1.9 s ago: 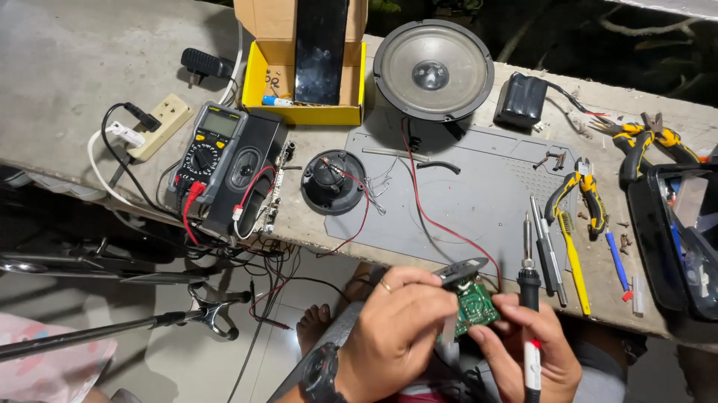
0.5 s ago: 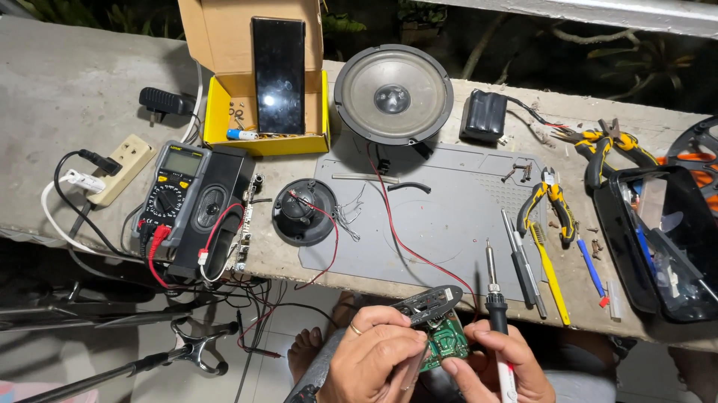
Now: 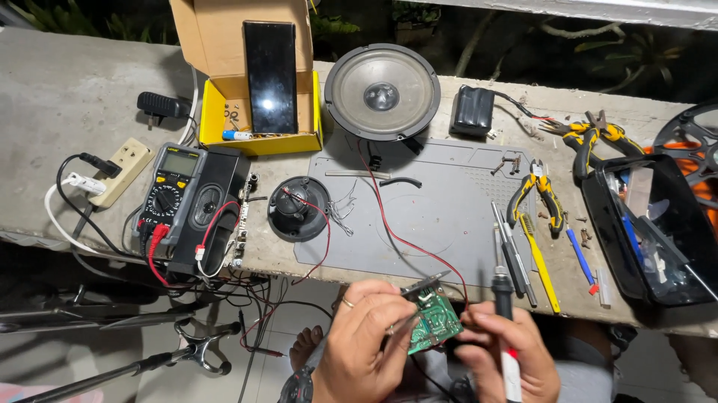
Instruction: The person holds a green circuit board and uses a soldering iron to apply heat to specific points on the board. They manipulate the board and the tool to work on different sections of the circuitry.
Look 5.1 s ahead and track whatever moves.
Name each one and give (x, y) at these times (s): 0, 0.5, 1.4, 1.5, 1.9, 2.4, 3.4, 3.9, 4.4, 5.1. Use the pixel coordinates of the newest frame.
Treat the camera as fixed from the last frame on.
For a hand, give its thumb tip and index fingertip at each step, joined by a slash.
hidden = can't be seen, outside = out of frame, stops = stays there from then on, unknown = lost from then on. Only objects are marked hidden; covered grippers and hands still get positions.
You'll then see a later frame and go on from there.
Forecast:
green circuit board: (433, 318) (433, 308) (421, 297) (420, 296) (426, 304) (429, 304) (435, 305) (437, 306) (443, 304) (460, 311)
soldering iron: (505, 316) (572, 345) (475, 296) (477, 293) (491, 296) (496, 294) (504, 294) (505, 296) (505, 295) (526, 302)
metal tweezers: (395, 330) (397, 288) (390, 253) (386, 252) (403, 262) (415, 286) (416, 285) (422, 269) (426, 261) (403, 277)
left hand: (414, 323)/(411, 310) (408, 296)/(406, 296) (400, 271)/(400, 264) (397, 269)/(397, 264) (408, 278)/(405, 278) (411, 284)/(418, 284) (416, 284)/(423, 284) (427, 279)/(418, 278) (426, 279)/(416, 279) (425, 282)/(419, 271)
right hand: (464, 348)/(479, 317) (582, 381)/(584, 339) (442, 310)/(463, 301) (445, 308)/(466, 301) (458, 312)/(481, 303) (464, 306)/(487, 301) (473, 310)/(495, 301) (476, 310)/(496, 301) (477, 315)/(493, 301) (500, 306)/(514, 309)

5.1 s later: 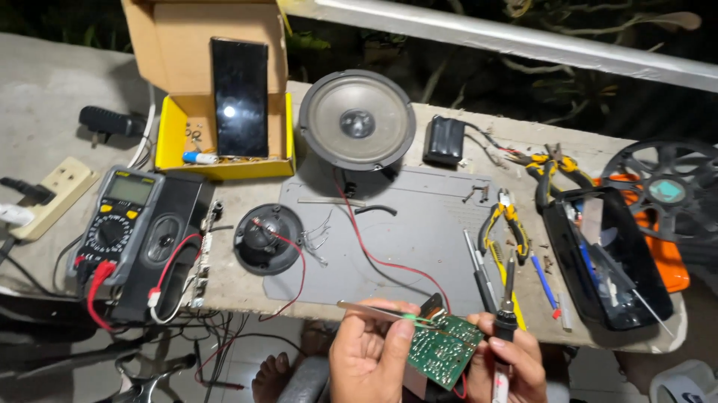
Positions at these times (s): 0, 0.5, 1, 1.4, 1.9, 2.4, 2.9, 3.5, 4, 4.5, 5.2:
green circuit board: (442, 348) (436, 352) (458, 356) (455, 351) (439, 352) (430, 349) (414, 348) (406, 362) (406, 363) (404, 357) (378, 369)
soldering iron: (504, 336) (491, 334) (497, 337) (492, 332) (484, 335) (475, 334) (470, 339) (451, 357) (453, 352) (457, 348) (431, 372)
metal tweezers: (384, 315) (373, 322) (403, 337) (402, 356) (381, 353) (370, 348) (354, 346) (366, 394) (371, 394) (362, 367) (335, 365)
left hand: (407, 320)/(400, 308) (401, 329)/(392, 317) (433, 343)/(421, 331) (431, 351)/(422, 341) (413, 345)/(406, 336) (400, 346)/(387, 332) (382, 336)/(376, 328) (393, 377)/(378, 369) (391, 382)/(381, 375) (385, 355)/(380, 346) (350, 371)/(351, 358)
right hand: (479, 341)/(493, 343) (472, 342)/(483, 341) (474, 348)/(489, 342) (450, 359)/(484, 339) (461, 348)/(475, 345) (455, 348)/(467, 341) (443, 354)/(459, 350) (429, 379)/(441, 374) (424, 384)/(444, 370) (425, 377)/(448, 364) (387, 394)/(418, 382)

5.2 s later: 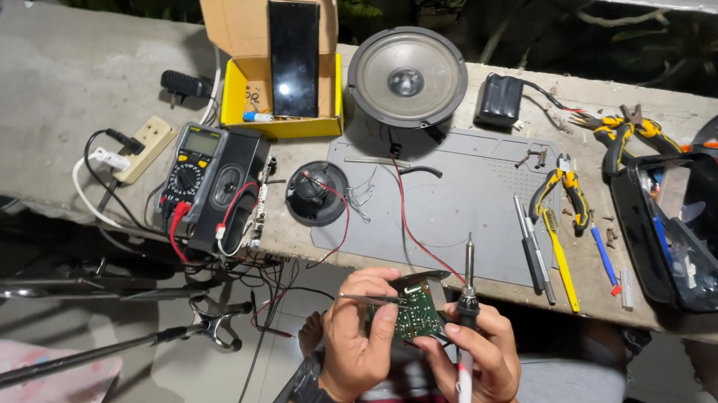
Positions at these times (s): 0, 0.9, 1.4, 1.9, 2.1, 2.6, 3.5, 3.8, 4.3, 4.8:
green circuit board: (413, 311) (432, 320) (446, 312) (478, 302) (490, 302) (506, 301) stops
soldering iron: (467, 322) (501, 311) (513, 304) (530, 331) (563, 343) (553, 354) (544, 348) stops
metal tweezers: (372, 299) (377, 316) (404, 319) (451, 318) (461, 311) (473, 318) (473, 311) stops
left hand: (386, 306)/(388, 295) (395, 322)/(400, 314) (422, 319)/(420, 305) (461, 312)/(461, 302) (474, 306)/(474, 299) (486, 307)/(486, 307) (485, 305)/(486, 303) (482, 304)/(484, 302) stops
right hand: (421, 338)/(452, 329) (468, 331)/(498, 315) (477, 323)/(508, 307) (518, 354)/(545, 325) (554, 374)/(576, 341) (565, 361)/(557, 343) (555, 356)/(543, 337) (554, 357)/(540, 337) stops

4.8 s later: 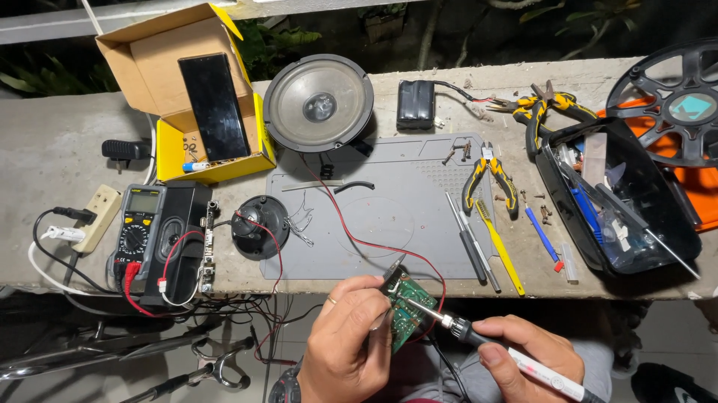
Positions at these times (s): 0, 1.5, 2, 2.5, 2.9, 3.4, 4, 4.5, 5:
green circuit board: (407, 308) (405, 308) (407, 308) (403, 308) (390, 309) (388, 311) (374, 327) (385, 314) (388, 311)
soldering iron: (478, 339) (480, 336) (480, 337) (501, 333) (503, 327) (525, 316) (421, 294) (450, 288) (455, 286)
metal tweezers: (379, 319) (376, 317) (377, 318) (370, 306) (362, 303) (367, 312) (359, 318) (356, 316) (358, 308)
left hand: (386, 311)/(390, 310) (383, 311)/(387, 311) (385, 311)/(389, 311) (374, 306)/(379, 297) (363, 303)/(372, 293) (346, 305)/(374, 296) (351, 306)/(369, 306) (353, 315)/(367, 305) (364, 310)/(369, 299)
right hand: (484, 347)/(477, 327) (485, 343)/(475, 323) (484, 344)/(476, 324) (512, 341)/(505, 318) (516, 336)/(509, 313) (547, 347)/(543, 304) (393, 311)/(391, 297) (414, 304)/(423, 282) (418, 300)/(430, 279)

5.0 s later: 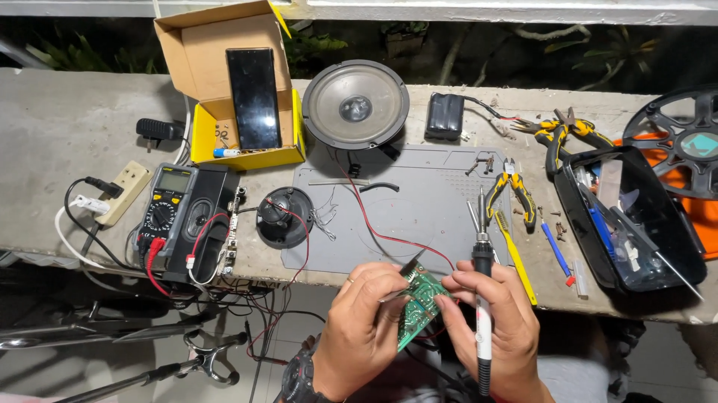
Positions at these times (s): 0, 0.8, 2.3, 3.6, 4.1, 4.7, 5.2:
green circuit board: (418, 302) (416, 302) (414, 299) (413, 294) (421, 297) (429, 294) (436, 296)
soldering iron: (482, 284) (481, 282) (479, 278) (512, 304) (517, 338) (524, 332) (511, 339)
metal tweezers: (394, 294) (391, 289) (384, 289) (383, 280) (394, 289) (405, 294) (409, 295)
left hand: (401, 297)/(405, 287) (397, 285)/(404, 282) (395, 287)/(395, 281) (391, 280)/(393, 276) (401, 291)/(403, 284) (404, 285)/(414, 284) (414, 293)/(417, 293)
right hand: (443, 296)/(459, 276) (442, 293)/(456, 276) (439, 293)/(455, 271) (509, 326)/(519, 288) (525, 352)/(516, 329) (526, 351)/(520, 319) (511, 355)/(508, 323)

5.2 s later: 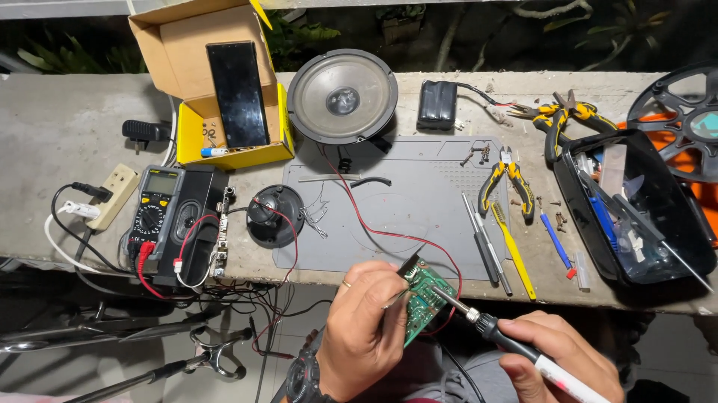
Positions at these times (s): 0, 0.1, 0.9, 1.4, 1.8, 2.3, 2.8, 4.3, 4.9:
soldering iron: (505, 340) (505, 339) (490, 340) (482, 341) (475, 347) (470, 348) (473, 346) stops
right hand: (504, 358)/(503, 323) (506, 356)/(504, 321) (486, 357)/(488, 323) (477, 354)/(481, 328) (470, 362)/(476, 337) (466, 365)/(473, 339) (468, 363)/(475, 339) (467, 363)/(473, 337) (471, 360)/(479, 335)

